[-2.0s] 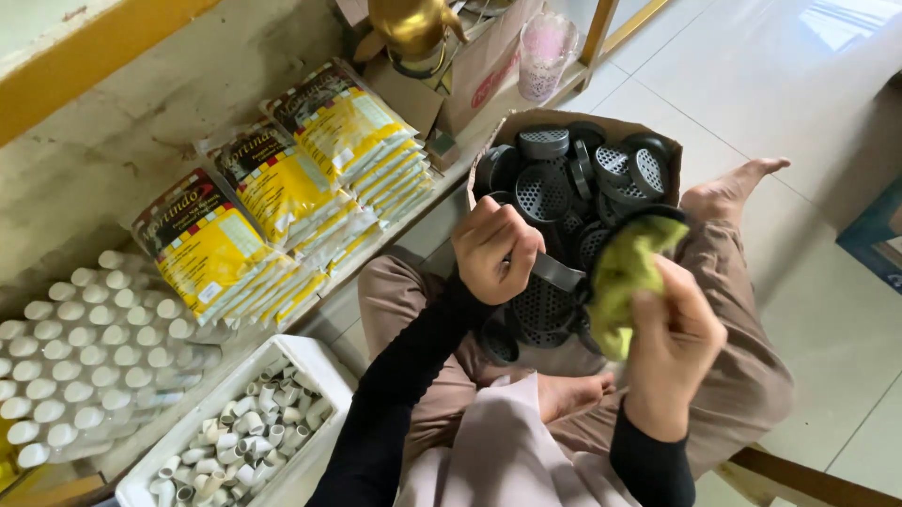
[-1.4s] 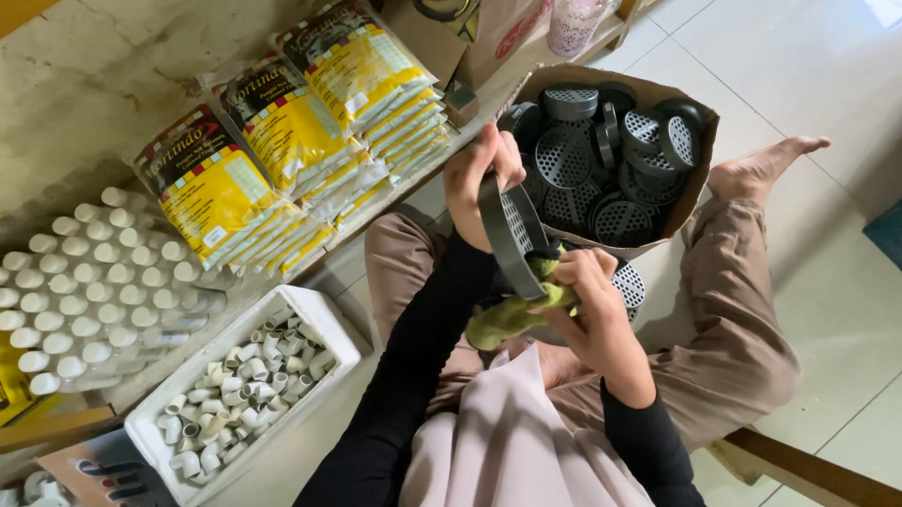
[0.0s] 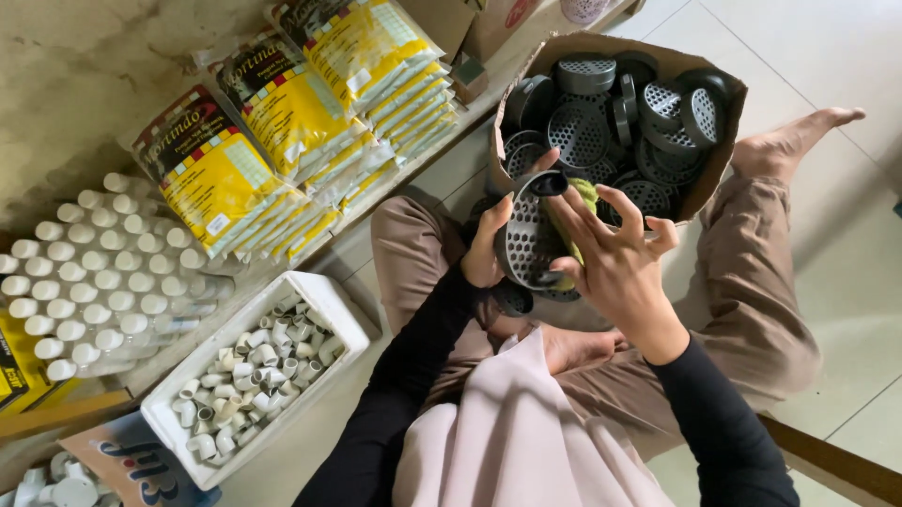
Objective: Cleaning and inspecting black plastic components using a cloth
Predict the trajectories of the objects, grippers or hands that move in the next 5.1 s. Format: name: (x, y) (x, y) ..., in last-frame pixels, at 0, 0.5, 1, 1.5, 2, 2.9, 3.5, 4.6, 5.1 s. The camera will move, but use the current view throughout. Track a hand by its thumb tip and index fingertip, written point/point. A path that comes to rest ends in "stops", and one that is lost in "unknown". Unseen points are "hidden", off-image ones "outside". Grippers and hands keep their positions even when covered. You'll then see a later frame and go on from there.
green cloth with black trim: (578, 225) (576, 244) (525, 255) (529, 265) (558, 289) (564, 196) (579, 257) (559, 286) (562, 276)
large dark perforated plastic cap: (536, 232) (562, 232) (552, 222) (523, 216) (548, 240) (561, 216) (565, 225) (570, 255) (587, 202)
left hand: (526, 204)/(567, 165) (524, 198)/(583, 161) (501, 199)/(550, 151) (479, 209)/(505, 143) (471, 203)/(524, 212) (491, 214)/(553, 213) (497, 228)/(534, 208) (514, 276)/(518, 249) (500, 221)/(515, 164)
right hand: (545, 272)/(557, 194) (537, 307)/(515, 245) (528, 326)/(500, 250) (527, 290)/(525, 239) (611, 256)/(613, 245) (520, 276)/(534, 188) (479, 298)/(488, 216) (631, 239)/(618, 206) (646, 240)/(633, 217)

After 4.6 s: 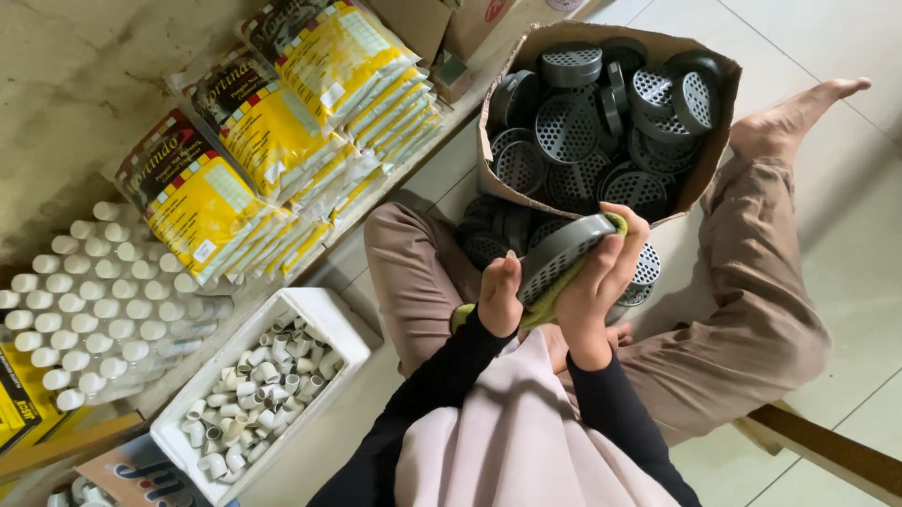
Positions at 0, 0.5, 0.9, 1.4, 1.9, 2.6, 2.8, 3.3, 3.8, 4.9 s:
green cloth with black trim: (552, 293) (556, 280) (534, 296) (561, 305) (584, 328) (584, 328) (602, 331) (639, 291) (630, 294) (551, 313)
large dark perforated plastic cap: (564, 258) (575, 206) (550, 247) (555, 248) (575, 272) (584, 253) (588, 246) stops
large dark perforated plastic cap: (567, 127) (567, 127) (567, 127) (567, 127) (567, 127) (567, 127) (567, 127) (574, 123) (590, 136) (548, 270)
left hand: (511, 278)/(513, 250) (485, 233)/(498, 171) (527, 232)/(523, 186) (530, 239)/(513, 196) (549, 263)/(542, 240) (561, 269)/(551, 235) (563, 253)/(567, 231) (550, 169)/(563, 151) (570, 149)/(571, 138) (536, 254)/(527, 252)
right hand: (621, 245)/(607, 209) (640, 241)/(625, 216) (644, 286)/(534, 229) (613, 264)/(587, 283) (593, 289)/(591, 279) (612, 299)/(615, 294) (627, 301)/(613, 307) (699, 288)/(680, 283) (653, 322)/(657, 311) (561, 293)/(570, 240)

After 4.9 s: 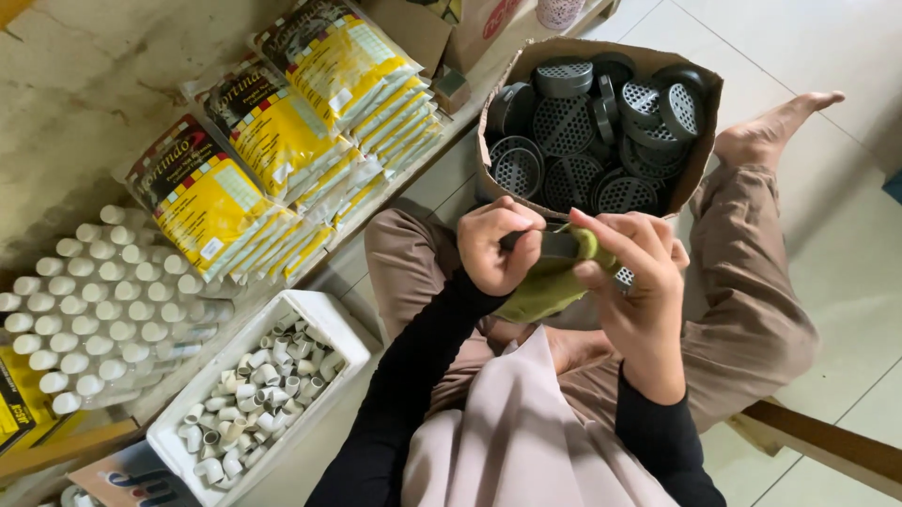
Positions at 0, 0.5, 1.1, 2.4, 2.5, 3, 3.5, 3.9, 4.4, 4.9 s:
green cloth with black trim: (557, 282) (603, 301) (545, 306) (561, 276) (564, 276) (546, 296) (547, 268) (553, 270) (567, 250) (577, 231)
large dark perforated plastic cap: (552, 242) (553, 280) (537, 245) (530, 226) (536, 228) (555, 234) (541, 228) (542, 245) (546, 252) (539, 244)
left hand: (541, 231)/(532, 232) (581, 235)/(556, 250) (516, 166)/(527, 178) (476, 191)/(524, 163) (483, 189)/(524, 159) (523, 233)/(561, 172) (483, 239)/(525, 173) (500, 268)/(542, 199) (503, 260)/(543, 195) (497, 264)/(533, 189)
right hand: (566, 265)/(573, 213) (585, 297)/(583, 276) (511, 313)/(540, 287) (583, 271)/(564, 259) (588, 283)/(562, 276) (562, 278)/(539, 288) (549, 233)/(543, 245) (540, 232)/(542, 238) (552, 224)/(554, 233) (568, 215)/(593, 213)

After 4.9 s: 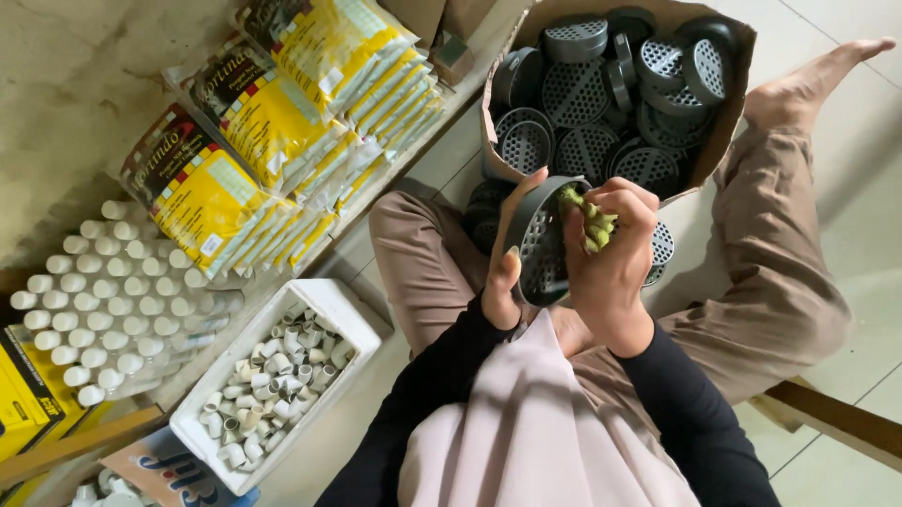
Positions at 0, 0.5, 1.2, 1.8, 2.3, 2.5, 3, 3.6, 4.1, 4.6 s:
green cloth with black trim: (589, 223) (552, 266) (517, 271) (577, 218) (532, 194) (517, 221) (492, 211) (511, 202) (526, 216) (544, 266)
large dark perforated plastic cap: (547, 239) (559, 205) (531, 200) (556, 215) (552, 197) (523, 180) (539, 192) (570, 197) (537, 195) (520, 228)
left hand: (501, 262)/(541, 175) (516, 236)/(543, 161) (469, 186)/(507, 142) (526, 247)/(544, 261) (482, 197)/(542, 198) (456, 202)/(521, 202) (462, 214)/(496, 195) (491, 225)/(526, 204) (510, 229)/(524, 212) (508, 228)/(497, 262)
right hand: (579, 203)/(608, 202) (532, 257)/(563, 240) (530, 270)/(517, 259) (620, 184)/(591, 159) (496, 261)/(503, 194) (502, 281)/(500, 219) (486, 270)/(478, 207) (490, 262)/(485, 179) (508, 263)/(545, 185) (567, 189)/(534, 176)

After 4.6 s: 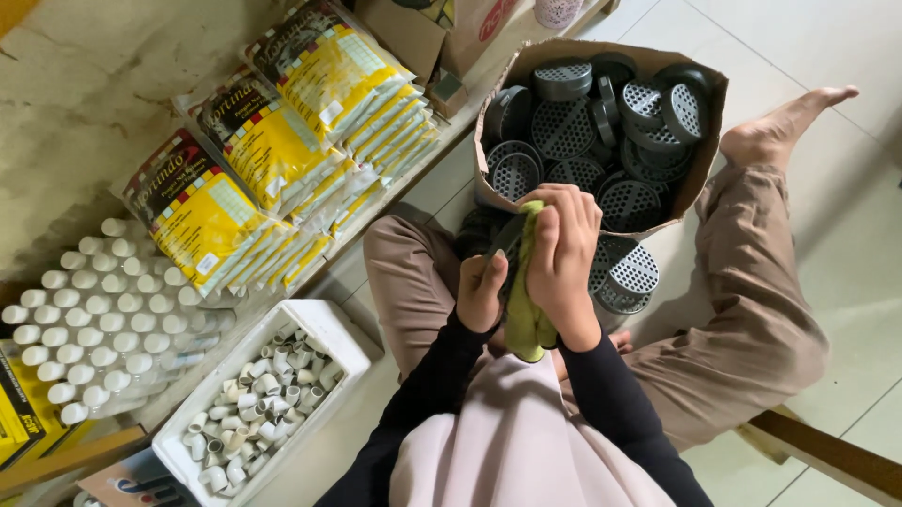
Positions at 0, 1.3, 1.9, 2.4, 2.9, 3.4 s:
green cloth with black trim: (527, 289) (524, 287) (510, 337) (524, 328) (613, 304) (611, 296)
large dark perforated plastic cap: (507, 253) (514, 212) (503, 251) (507, 242) stops
small dark perforated plastic cap: (514, 176) (514, 176) (514, 176) (514, 176) (514, 176) (547, 159)
left hand: (497, 253)/(486, 286) (451, 216)/(467, 241) (488, 255)/(471, 247) (493, 242)/(466, 220) (523, 156)/(526, 148) (518, 171)/(536, 165)
right hand: (547, 217)/(518, 205) (563, 262)/(548, 238) (525, 298)/(520, 297) (542, 311)/(529, 311) (654, 281)/(642, 292) (640, 305)/(645, 250)

